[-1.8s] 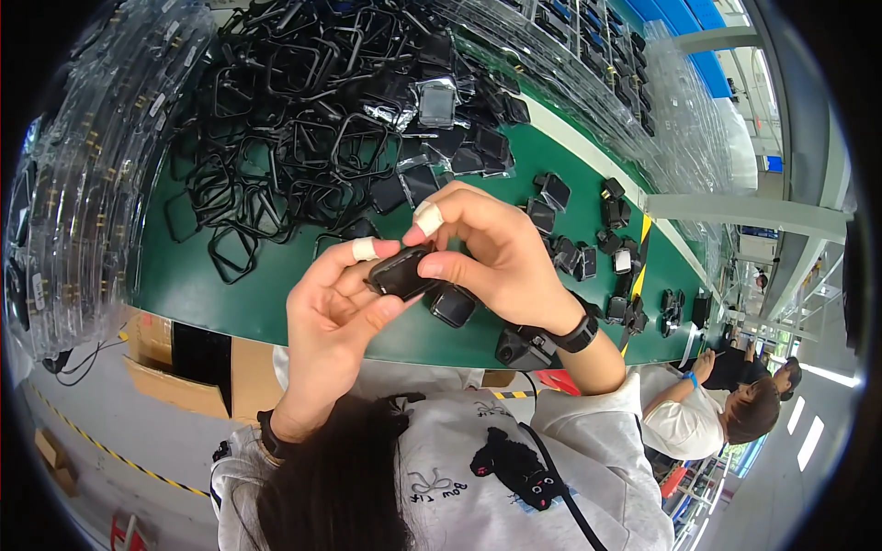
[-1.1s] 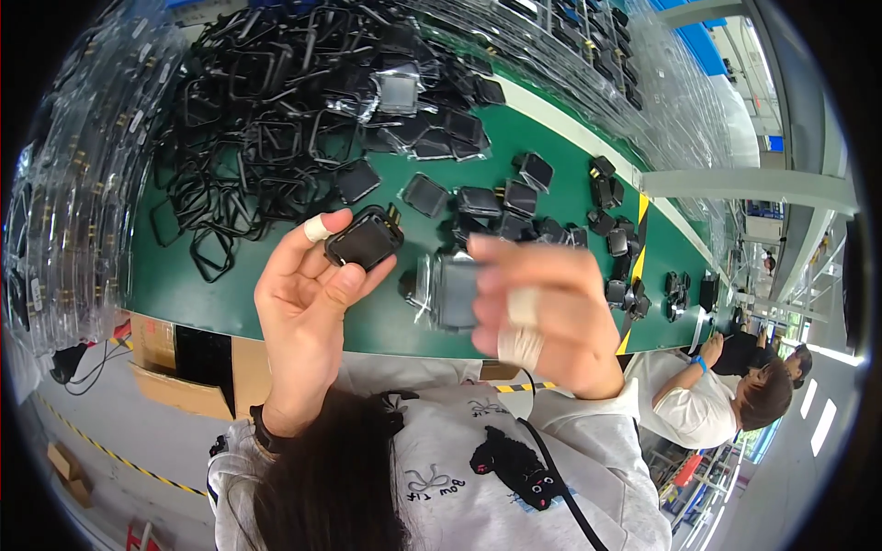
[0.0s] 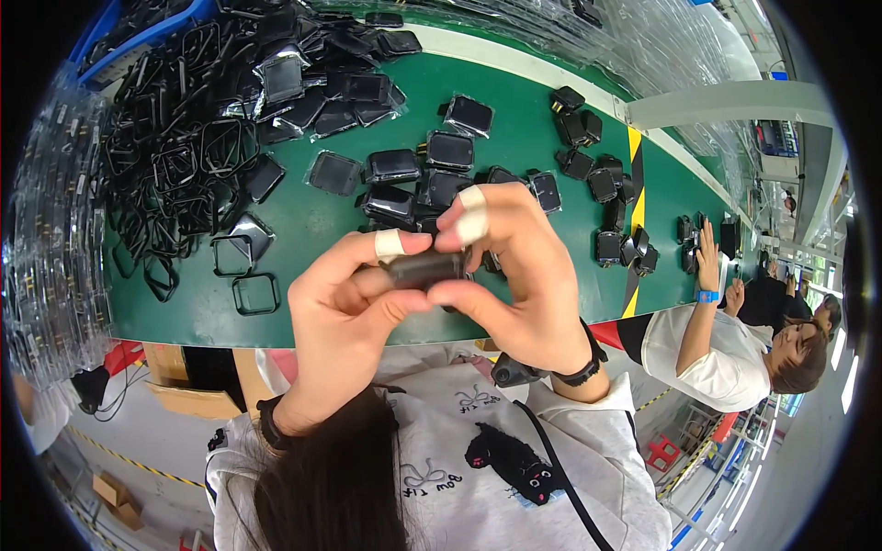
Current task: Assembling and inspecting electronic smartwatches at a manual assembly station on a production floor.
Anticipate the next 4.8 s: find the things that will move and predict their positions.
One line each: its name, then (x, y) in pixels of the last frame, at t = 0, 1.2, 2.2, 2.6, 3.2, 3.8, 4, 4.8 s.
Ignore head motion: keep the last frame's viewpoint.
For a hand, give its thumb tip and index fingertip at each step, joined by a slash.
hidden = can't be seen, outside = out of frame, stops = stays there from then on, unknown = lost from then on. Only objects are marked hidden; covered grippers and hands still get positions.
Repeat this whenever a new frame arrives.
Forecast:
black smartwatch body: (422, 270) (537, 280) hidden hidden hidden hidden hidden hidden
black smartwatch body: hidden hidden (278, 263) (248, 250) (277, 271) (243, 246) (243, 241) (317, 238)
dark glass screen cover: (422, 274) (536, 284) hidden hidden hidden hidden hidden hidden
dark glass screen cover: (333, 172) (333, 172) hidden hidden hidden (344, 168) (306, 197) (381, 269)
left hand: (419, 298)/(413, 232) (522, 285)/(548, 257) (255, 278)/(277, 221) (242, 287)/(246, 206) (262, 290)/(273, 229) (220, 256)/(234, 208) (217, 250)/(235, 204) (335, 276)/(298, 186)
right hand: (434, 295)/(444, 237) (529, 302)/(552, 283) (278, 154)/(254, 139) (273, 239)/(264, 218) (275, 250)/(276, 221) (353, 177)/(344, 149) (336, 224)/(331, 177) (416, 291)/(398, 297)

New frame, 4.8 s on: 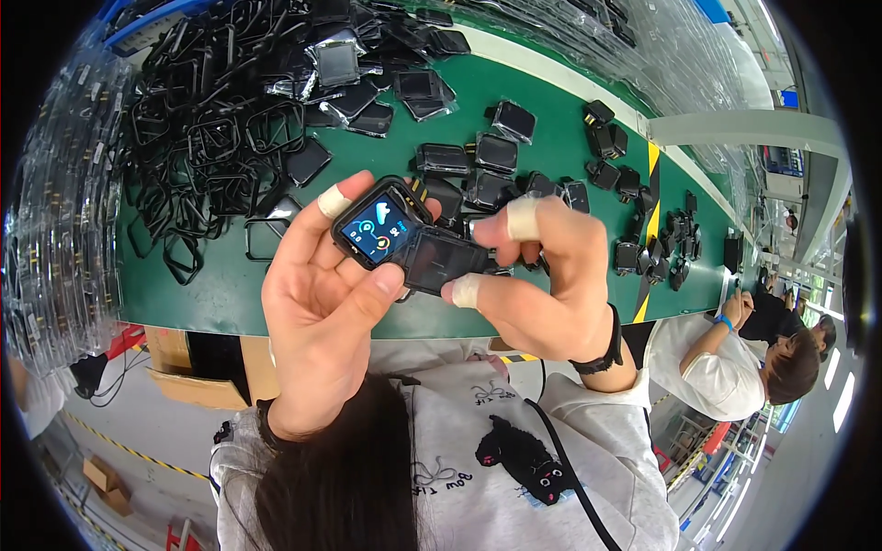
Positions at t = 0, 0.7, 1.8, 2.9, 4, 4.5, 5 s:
black smartwatch body: (379, 226) (426, 253) (420, 263) (572, 106) hidden hidden hidden
black smartwatch body: hidden hidden hidden (368, 206) (303, 233) (293, 224) (244, 224)
dark glass screen cover: (444, 262) (429, 256) (420, 267) (572, 106) hidden hidden hidden
left hand: (398, 265)/(359, 171) (436, 296)/(418, 204) (420, 279)/(399, 227) (346, 194)/(342, 145) (321, 256)/(293, 202) (300, 254)/(267, 209) (243, 243)/(223, 206)
right hand: (467, 285)/(459, 289) (437, 257)/(456, 218) (429, 283)/(438, 243) (572, 131)/(574, 90) (316, 212)/(300, 187) (300, 190)/(291, 189) (338, 166)/(318, 126)

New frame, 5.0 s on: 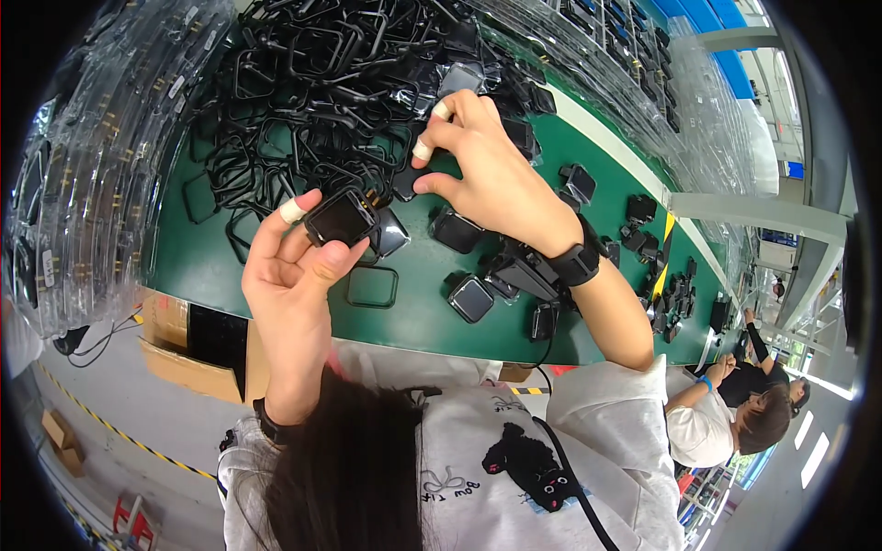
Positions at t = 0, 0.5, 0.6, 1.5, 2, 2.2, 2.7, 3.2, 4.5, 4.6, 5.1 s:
black smartwatch body: (340, 219) (352, 217) (352, 216) (404, 223) (454, 251) (453, 252) (501, 351) (456, 263) (469, 313) (463, 313) (604, 204)
dark glass screen cover: (408, 180) (408, 207) (408, 207) (482, 277) (467, 259) (467, 264) (525, 368) (467, 272) (476, 317) (470, 316) (606, 204)
left hand: (342, 239)/(314, 193) (349, 234)/(326, 189) (350, 233)/(328, 189) (412, 255)/(381, 190) (460, 289)/(444, 216) (461, 298)/(441, 222) (471, 373)/(506, 370) (463, 303)/(441, 240) (469, 310)/(507, 278) (451, 311)/(496, 281) (494, 264)/(501, 224)
right hand: (425, 185)/(418, 143) (433, 185)/(424, 153) (434, 190)/(425, 156) (510, 281)/(528, 287) (492, 257)/(497, 229) (494, 270)/(509, 251) (529, 374)/(565, 378) (489, 281)/(495, 231) (500, 314)/(506, 303) (495, 315)/(503, 304) (623, 197)/(623, 193)

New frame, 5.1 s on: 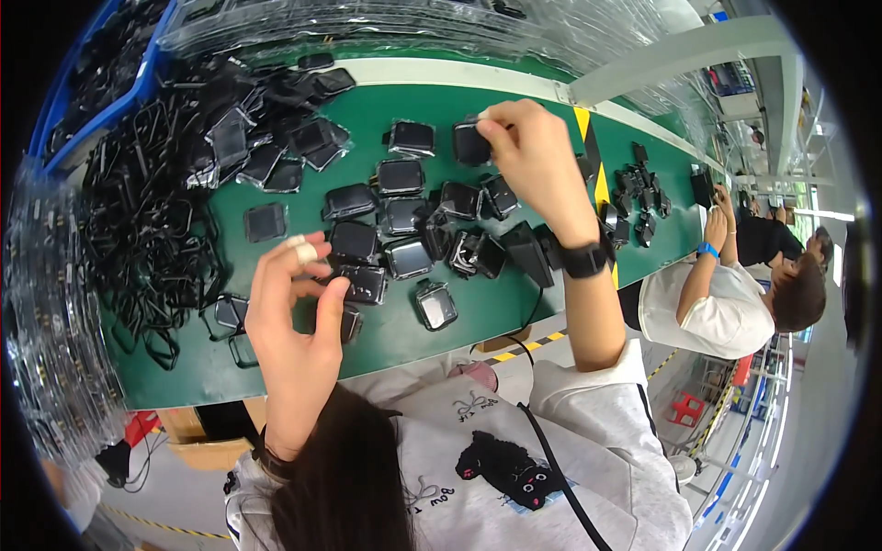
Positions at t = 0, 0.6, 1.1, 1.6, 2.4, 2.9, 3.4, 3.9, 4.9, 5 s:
black smartwatch body: hidden (335, 250) (187, 150) (201, 164) (83, 194) (162, 237) (300, 255) (370, 268) (388, 275) (384, 281)
dark glass screen cover: hidden hidden hidden hidden (237, 136) (257, 159) (379, 298) (441, 313) (389, 278) (385, 286)
left hand: (336, 283)/(314, 246) (244, 271)/(295, 220) (187, 159)/(176, 120) (185, 201)/(210, 130) (83, 214)/(73, 171) (169, 258)/(145, 213) (326, 305)/(265, 199) (374, 324)/(324, 200) (406, 303)/(366, 223) (399, 302)/(356, 229)
right hand: (478, 125)/(480, 120) (359, 268)/(331, 209) (268, 348)/(253, 329) (255, 244)/(248, 229) (239, 125)/(226, 102) (279, 143)/(237, 128) (402, 344)/(394, 324) (458, 338)/(478, 338) (409, 279)/(401, 237) (409, 287)/(405, 247)

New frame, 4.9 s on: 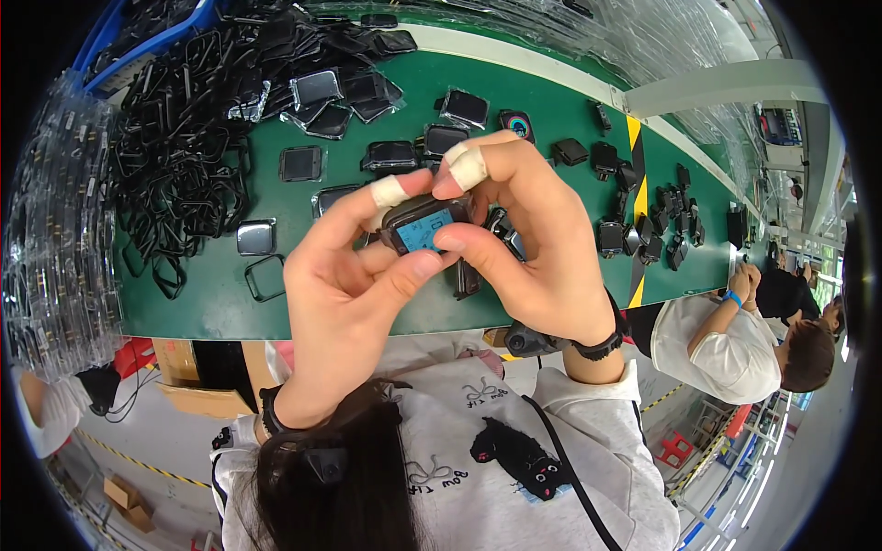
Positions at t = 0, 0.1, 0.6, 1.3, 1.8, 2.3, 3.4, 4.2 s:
black smartwatch body: (426, 229) (420, 233) (440, 258) (569, 245) hidden hidden hidden hidden
dark glass screen cover: (426, 231) (420, 239) (440, 262) (569, 245) hidden hidden hidden hidden
black smartwatch body: hidden hidden hidden (346, 282) (367, 273) (388, 264) hidden hidden
black smartwatch body: (391, 238) (391, 238) (391, 238) (391, 238) (394, 238) hidden (416, 243) (409, 246)
black smartwatch body: (466, 278) (466, 278) (466, 278) (466, 278) (466, 278) (516, 262) (496, 252) (467, 287)
black smartwatch body: hidden hidden hidden (498, 231) (500, 229) (507, 223) (544, 251) (532, 241)
left hand: (439, 262)/(412, 173) (430, 259)/(401, 176) (442, 276)/(417, 247) (381, 276)/(338, 231) (376, 265)/(375, 219) (406, 257)/(399, 225) (402, 270)/(415, 219) (408, 271)/(417, 227)
right hand: (447, 237)/(447, 189) (445, 244)/(450, 201) (437, 295)/(455, 247) (546, 256)/(565, 222) (502, 273)/(506, 234) (492, 283)/(492, 255) (527, 262)/(525, 254) (513, 261)/(521, 234)

